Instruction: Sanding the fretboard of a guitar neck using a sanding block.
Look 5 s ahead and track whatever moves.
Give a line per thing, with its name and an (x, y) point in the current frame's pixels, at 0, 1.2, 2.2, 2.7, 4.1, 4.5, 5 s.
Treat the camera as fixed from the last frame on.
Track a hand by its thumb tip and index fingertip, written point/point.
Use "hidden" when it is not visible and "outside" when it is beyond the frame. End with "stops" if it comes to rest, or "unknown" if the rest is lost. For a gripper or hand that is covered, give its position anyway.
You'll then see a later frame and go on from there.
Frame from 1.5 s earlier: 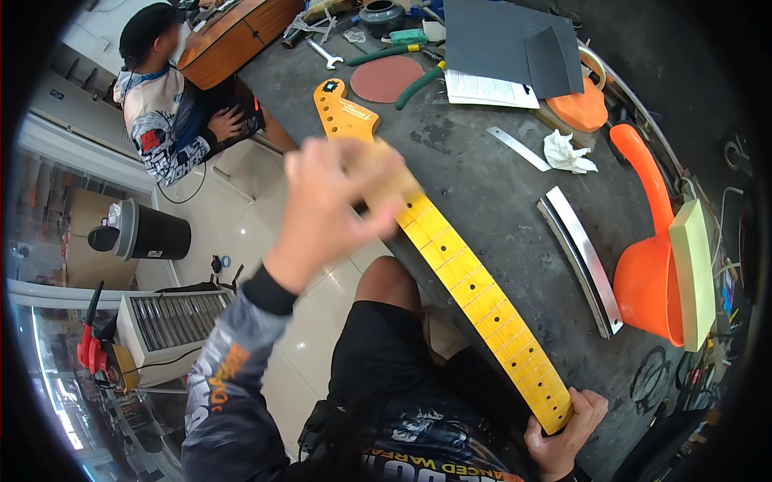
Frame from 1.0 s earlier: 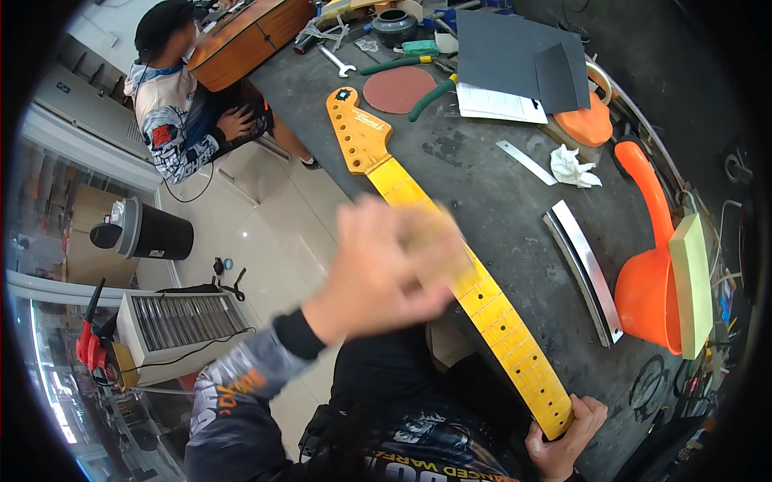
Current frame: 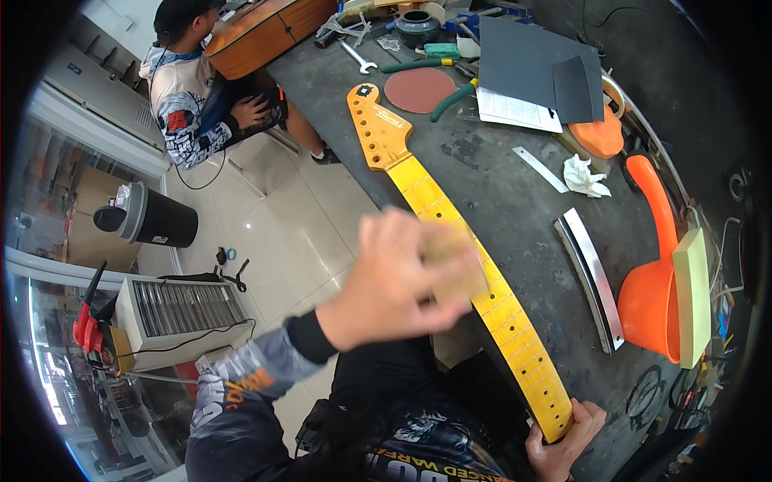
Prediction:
wooden sanding block with dark sandpaper: (452, 263) (422, 218) (434, 240) (410, 206) (471, 248) (514, 335) (504, 414)
yellow maple guitar neck: (478, 270) (472, 269) (478, 267) (475, 269) (481, 279) (484, 279) (512, 342)
left hand: (442, 278)/(464, 237) (421, 243)/(431, 195) (427, 257)/(440, 209) (429, 257)/(437, 212) (472, 280)/(484, 239) (463, 306)/(524, 297) (473, 373)/(524, 370)
right hand: (537, 424)/(574, 400) (543, 427)/(574, 402) (544, 428)/(576, 404) (539, 429)/(575, 402) (537, 427)/(574, 401) (538, 428)/(582, 401) (529, 420)/(538, 403)

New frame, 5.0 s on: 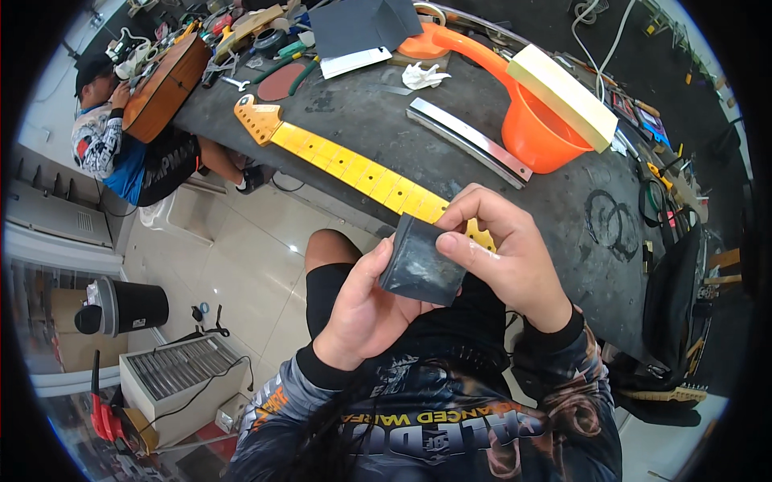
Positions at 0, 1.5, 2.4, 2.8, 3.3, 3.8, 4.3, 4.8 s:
wooden sanding block with dark sandpaper: (425, 260) (445, 262) (453, 256) (437, 259) (428, 254) (429, 259) (443, 270) (464, 305)
left hand: (369, 230)/(432, 226) (418, 262)/(441, 239) (440, 277)/(451, 263) (403, 274)/(438, 231) (394, 265)/(426, 229) (398, 274)/(427, 236) (425, 305)/(443, 261) (455, 344)/(463, 293)
right hand: (439, 244)/(445, 231) (446, 309)/(445, 295) (453, 306)/(451, 301) (476, 263)/(475, 254) (466, 256)/(463, 247) (469, 260)/(463, 245) (468, 266)/(463, 245) (458, 365)/(486, 233)

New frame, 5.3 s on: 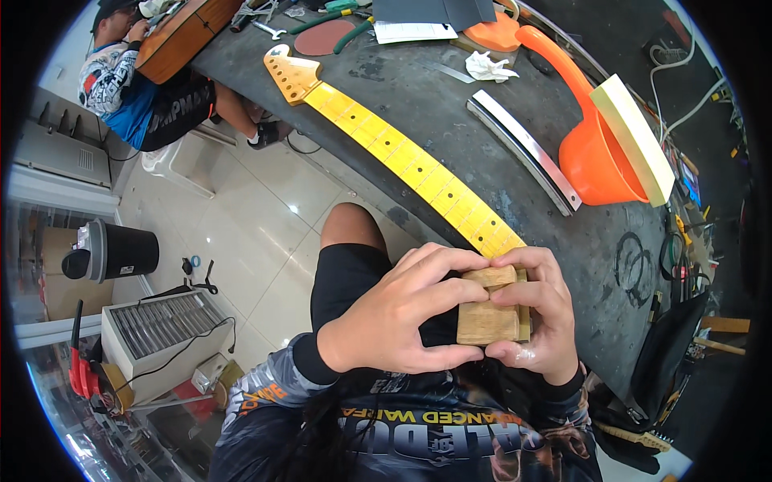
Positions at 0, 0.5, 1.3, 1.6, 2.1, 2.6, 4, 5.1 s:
wooden sanding block with dark sandpaper: (492, 306) (482, 256) (419, 159) (369, 124) (453, 200) (352, 114) (403, 144) (412, 172)
yellow maple guitar neck: (422, 172) (422, 172) (421, 197) (419, 194) (421, 187) (423, 188) (433, 192) (437, 190)
left hand: (472, 355)/(492, 293) (459, 300)/(465, 235) (420, 198)/(408, 158) (385, 168)/(373, 129) (432, 218)/(427, 174) (376, 155)/(361, 122) (398, 175)/(386, 139) (406, 207)/(403, 153)
right hand: (474, 358)/(493, 298) (484, 337)/(507, 246) (530, 326)/(555, 293) (532, 327)/(556, 295) (536, 324)/(557, 294) (537, 324)/(558, 293) (538, 327)/(564, 301) (540, 329)/(566, 303)

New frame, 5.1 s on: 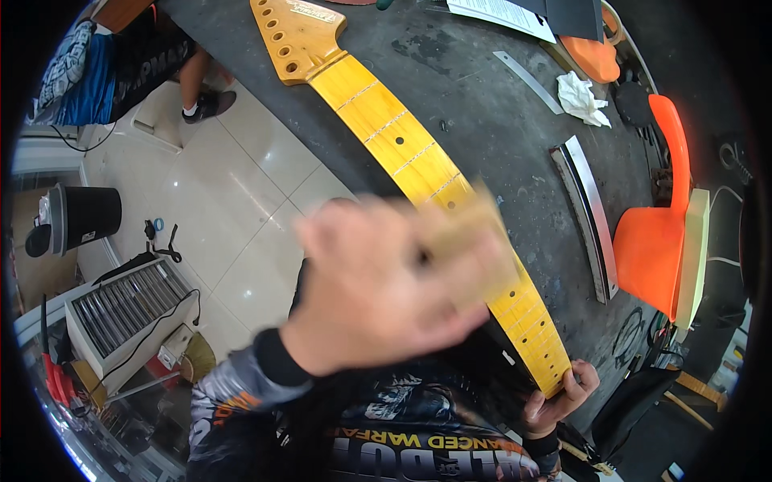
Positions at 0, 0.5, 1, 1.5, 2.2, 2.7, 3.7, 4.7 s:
wooden sanding block with dark sandpaper: (470, 245) (431, 189) (472, 226) (467, 183) (473, 192) (398, 82) (374, 81) (435, 139)
yellow maple guitar neck: (456, 207) (462, 208) (475, 210) (466, 216) (442, 207) (428, 196) (424, 213) (458, 241)
left hand: (447, 282)/(469, 222) (426, 247)/(437, 178) (463, 271)/(491, 217) (454, 225)/(474, 163) (453, 223)/(482, 162) (421, 170)/(436, 109) (413, 155)/(419, 93) (464, 196)/(468, 135)

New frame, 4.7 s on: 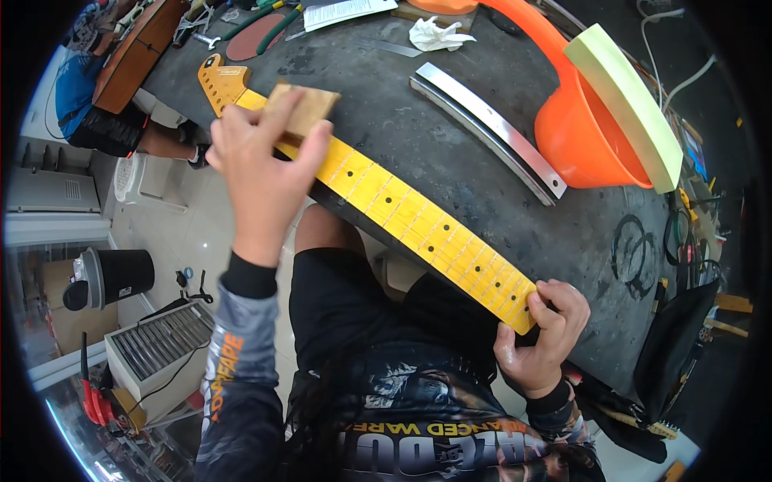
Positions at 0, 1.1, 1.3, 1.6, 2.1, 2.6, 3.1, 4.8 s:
wooden sanding block with dark sandpaper: (298, 114) (381, 157) (455, 211) (466, 246) (297, 126) (415, 220) (302, 139) (332, 155)
yellow maple guitar neck: (376, 193) (389, 204) (394, 195) (378, 187) (376, 182) (364, 174) stops
left hand: (342, 147)/(322, 103) (401, 197)/(392, 147) (452, 250)/(462, 200) (436, 251)/(445, 197) (342, 176)/(332, 125) (406, 251)/(406, 192) (337, 189)/(323, 137) (248, 174)/(331, 131)
right hand: (507, 324)/(531, 300) (502, 321)/(542, 290) (504, 320)/(543, 284) (504, 321)/(543, 285) (517, 325)/(549, 288) (520, 329)/(552, 294) stops

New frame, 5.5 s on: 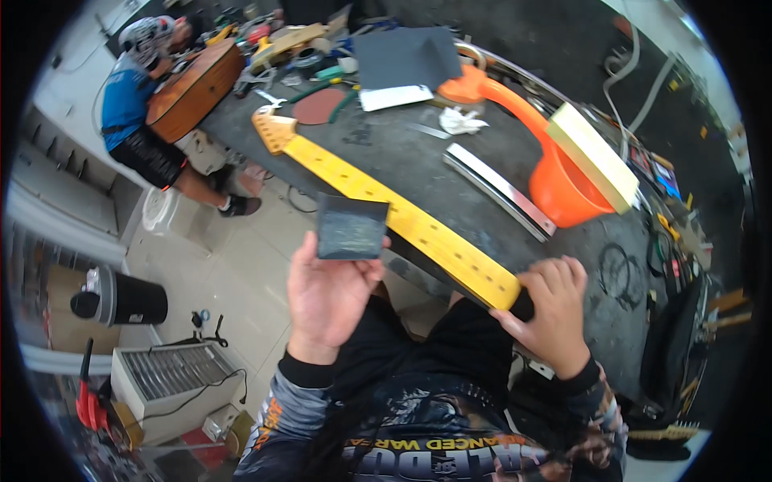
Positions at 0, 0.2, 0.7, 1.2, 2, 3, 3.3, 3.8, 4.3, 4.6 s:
wooden sanding block with dark sandpaper: (352, 228) (355, 216) (474, 280) (403, 228) (407, 237) (450, 235) (458, 238) (415, 213) (467, 236) (470, 243)
left hand: (305, 231)/(361, 219) (336, 226)/(347, 197) (457, 295)/(468, 253) (417, 268)/(417, 225) (424, 280)/(421, 231) (452, 266)/(450, 223) (451, 261)/(452, 217) (440, 248)/(438, 207) (470, 268)/(474, 226) (464, 269)/(468, 225)
right hand: (499, 314)/(526, 285) (473, 295)/(501, 265) (524, 208)/(520, 193) (530, 310)/(522, 302) (488, 347)/(479, 335) stops

